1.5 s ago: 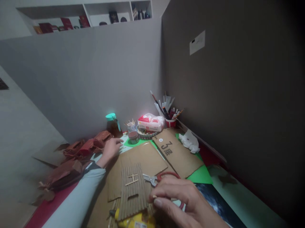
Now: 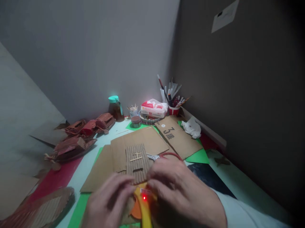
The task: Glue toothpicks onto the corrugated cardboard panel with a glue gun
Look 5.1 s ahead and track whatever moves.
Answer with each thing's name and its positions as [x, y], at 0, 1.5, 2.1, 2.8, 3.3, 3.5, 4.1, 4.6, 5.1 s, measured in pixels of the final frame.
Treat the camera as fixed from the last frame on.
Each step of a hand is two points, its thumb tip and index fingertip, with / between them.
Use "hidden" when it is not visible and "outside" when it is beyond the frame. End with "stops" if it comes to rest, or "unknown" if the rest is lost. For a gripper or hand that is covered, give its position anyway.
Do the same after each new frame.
corrugated cardboard panel with toothpick lattice: [137, 163] [137, 163] [136, 167] [127, 176] [113, 179] [107, 175] [123, 173] stops
wooden toothpick: hidden [134, 158] [125, 161] [119, 184] [104, 168] [101, 163] [106, 187] [118, 193] [123, 186]
left hand: [129, 180]/[132, 179] [130, 159]/[130, 165] [118, 162]/[118, 167] [108, 182]/[108, 188] [94, 170]/[94, 170] [92, 164]/[91, 163] [99, 178]/[99, 183] [117, 182]/[118, 178] [126, 181]/[125, 186]
right hand: [152, 182]/[153, 190] [151, 159]/[150, 162] [144, 156]/[148, 161] [148, 159]/[146, 163] [117, 172]/[124, 174] [110, 170]/[116, 173] [120, 167]/[125, 176] [127, 197]/[126, 206] [132, 188]/[136, 198]

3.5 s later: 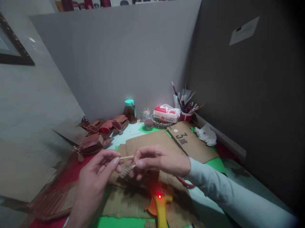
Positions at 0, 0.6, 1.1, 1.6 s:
corrugated cardboard panel with toothpick lattice: [128, 170] [139, 171] stops
wooden toothpick: [126, 158] [133, 177] [143, 183] [145, 180]
left hand: [120, 158]/[118, 157] [128, 168]/[127, 173] [142, 174]/[142, 171] [147, 176]/[146, 180]
right hand: [135, 163]/[141, 167] [145, 161]/[149, 170] [150, 189]/[150, 196] [152, 183]/[157, 191]

